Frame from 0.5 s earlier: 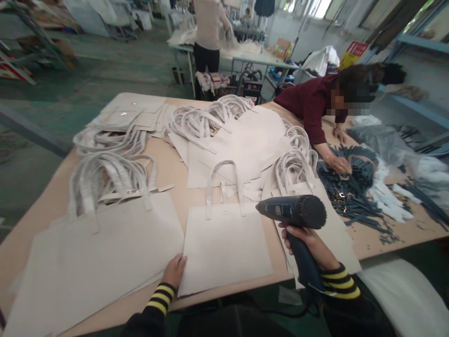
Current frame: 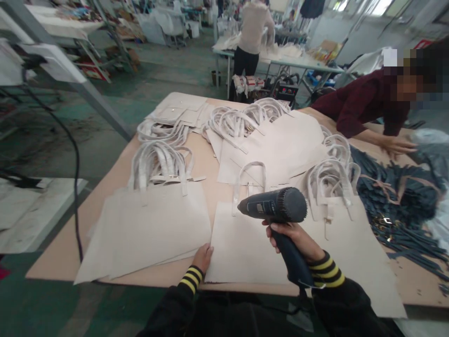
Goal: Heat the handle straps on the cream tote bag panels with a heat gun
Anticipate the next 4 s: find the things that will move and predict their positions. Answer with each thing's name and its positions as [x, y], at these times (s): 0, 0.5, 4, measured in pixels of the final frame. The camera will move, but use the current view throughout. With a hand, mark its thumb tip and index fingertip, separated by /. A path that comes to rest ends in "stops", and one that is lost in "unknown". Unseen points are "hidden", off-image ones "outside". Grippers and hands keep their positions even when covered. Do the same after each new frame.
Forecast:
dark blue heat gun: [276, 208] [247, 203] [399, 255]
cream tote bag panel: [247, 242] hidden [156, 212]
right hand: [270, 224]/[265, 223] [242, 220]/[241, 221] [391, 268]/[364, 253]

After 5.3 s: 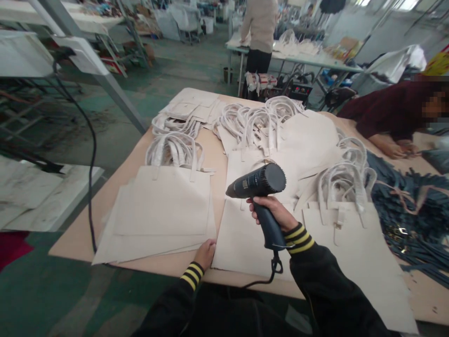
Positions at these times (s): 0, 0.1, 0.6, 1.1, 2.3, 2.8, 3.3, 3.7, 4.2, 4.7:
dark blue heat gun: [258, 185] [260, 193] [266, 269] [290, 312] hidden hidden [424, 264] [376, 254] [341, 251] [288, 225]
cream tote bag panel: [249, 236] [249, 243] [263, 238] [259, 255] hidden [164, 202] stops
cream tote bag panel: [251, 163] [251, 163] [251, 163] [251, 163] [251, 163] [262, 176] [263, 244] [261, 256] [264, 258] [259, 259]
left hand: [215, 246]/[218, 247] [214, 250]/[218, 250] [196, 246]/[200, 247] [224, 234]/[219, 230] unknown
right hand: [254, 201]/[250, 204] [257, 207]/[254, 210] [271, 308]/[264, 302] outside unknown

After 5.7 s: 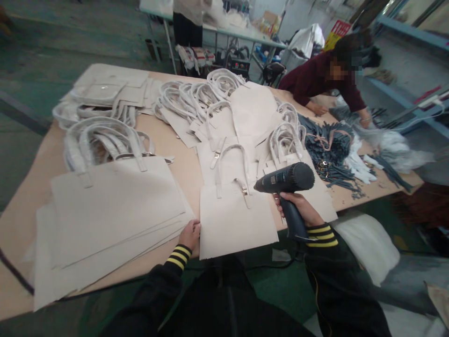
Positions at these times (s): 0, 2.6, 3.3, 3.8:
dark blue heat gun: [286, 182] hidden [304, 185] [275, 183]
cream tote bag panel: [237, 217] [126, 208] stops
cream tote bag panel: [226, 161] [229, 186] [236, 213] [236, 217]
left hand: [199, 225]/[201, 224] [202, 192]/[201, 194] [204, 218]/[203, 218] [204, 221]/[205, 221]

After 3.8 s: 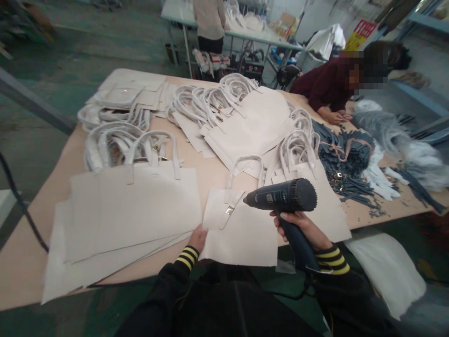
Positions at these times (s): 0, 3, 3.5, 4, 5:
dark blue heat gun: [284, 198] hidden hidden [350, 179] [282, 170]
cream tote bag panel: [240, 227] [129, 208] [150, 178] stops
cream tote bag panel: [242, 134] [242, 134] [240, 139] [232, 167] [237, 208]
left hand: [208, 228]/[209, 226] [143, 205]/[150, 202] [232, 159]/[229, 161] [212, 187]/[213, 191] [208, 222]/[210, 226]

